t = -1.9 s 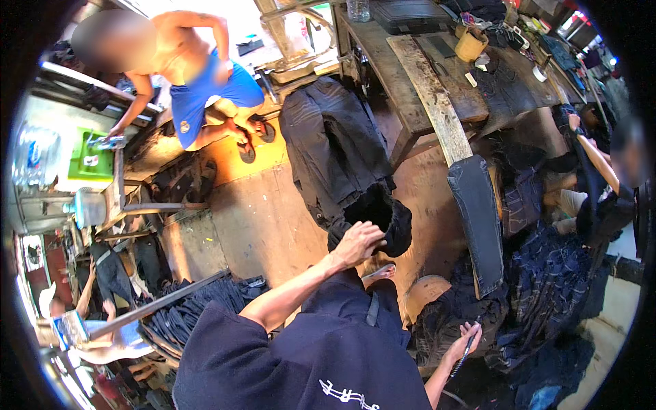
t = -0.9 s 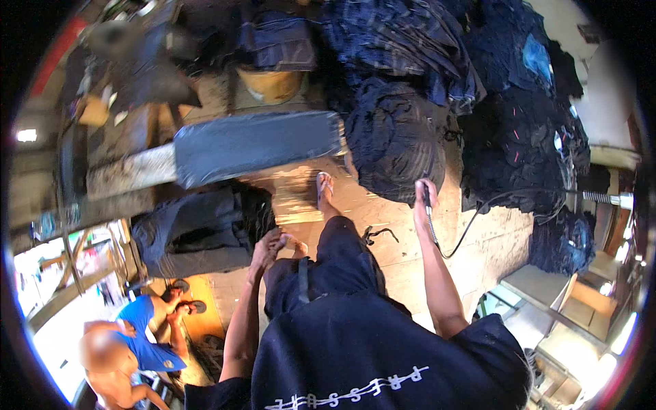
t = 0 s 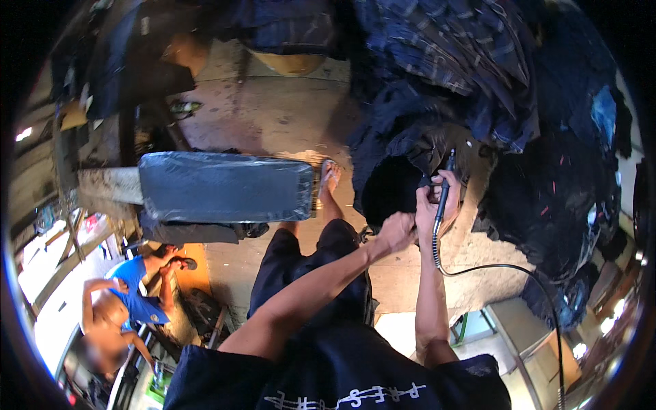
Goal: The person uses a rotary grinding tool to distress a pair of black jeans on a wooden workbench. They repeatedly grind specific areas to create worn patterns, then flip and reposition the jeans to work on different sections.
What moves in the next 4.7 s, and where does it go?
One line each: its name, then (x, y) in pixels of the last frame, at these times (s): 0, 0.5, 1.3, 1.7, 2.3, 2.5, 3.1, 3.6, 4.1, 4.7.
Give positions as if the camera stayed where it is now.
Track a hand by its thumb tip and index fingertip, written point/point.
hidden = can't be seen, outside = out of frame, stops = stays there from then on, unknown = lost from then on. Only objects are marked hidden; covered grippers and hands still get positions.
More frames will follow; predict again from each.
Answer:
rotary grinding tool: (445, 190) (189, 192) (330, 219) (253, 159) (223, 142) (215, 142) (241, 165) (185, 183) (176, 179) (180, 183)
black jeans: (415, 169) (301, 176) (246, 176) (228, 156) (215, 150) (208, 158) (221, 171) (211, 178) stops
left hand: (419, 235)/(413, 218) (163, 232)/(167, 229) (162, 218)/(159, 213) (180, 187)/(142, 182) (158, 170)/(150, 149) (144, 189)/(125, 173) (161, 167)/(136, 165) (158, 161)/(139, 150) stops
right hand: (425, 184)/(440, 169) (189, 193)/(173, 180) (291, 207)/(320, 193) (227, 165)/(241, 137) (202, 154)/(210, 123) (187, 148)/(200, 113) (223, 160)/(226, 148) (182, 180)/(171, 171) (175, 175)/(164, 168) (180, 181)/(169, 170)

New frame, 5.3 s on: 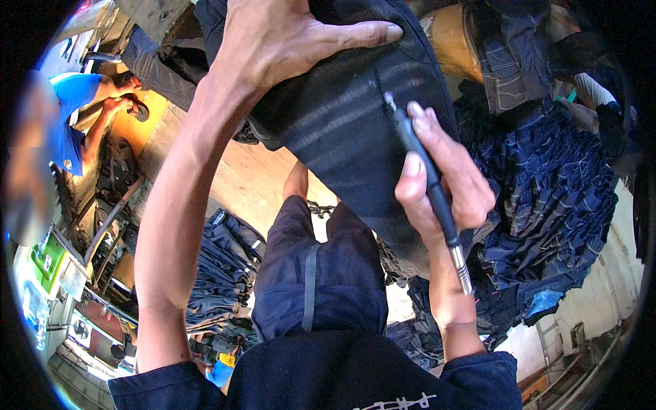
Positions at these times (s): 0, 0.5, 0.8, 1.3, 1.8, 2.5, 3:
rotary grinding tool: (422, 162) (420, 147) (425, 158) (428, 173) (402, 152) (411, 175) (440, 196)
black jeans: (351, 123) (350, 126) (350, 128) (349, 124) (342, 122) (352, 126) (361, 113)
right hand: (414, 147)/(420, 110) (413, 131)/(419, 95) (417, 141)/(424, 106) (420, 155)/(431, 124) (392, 136)/(399, 99) (405, 164)/(417, 129) (437, 189)/(442, 162)

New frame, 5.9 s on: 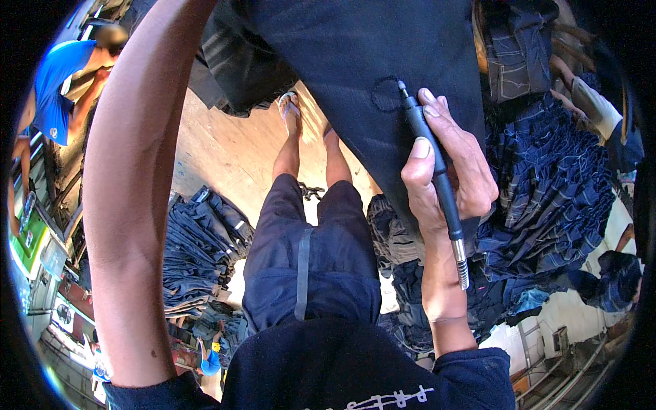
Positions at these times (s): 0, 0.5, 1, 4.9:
rotary grinding tool: (428, 152) (431, 170) (471, 196) (467, 216)
right hand: (421, 135)/(430, 101) (426, 154)/(433, 119) (463, 188)/(472, 156) (476, 213)/(487, 189)

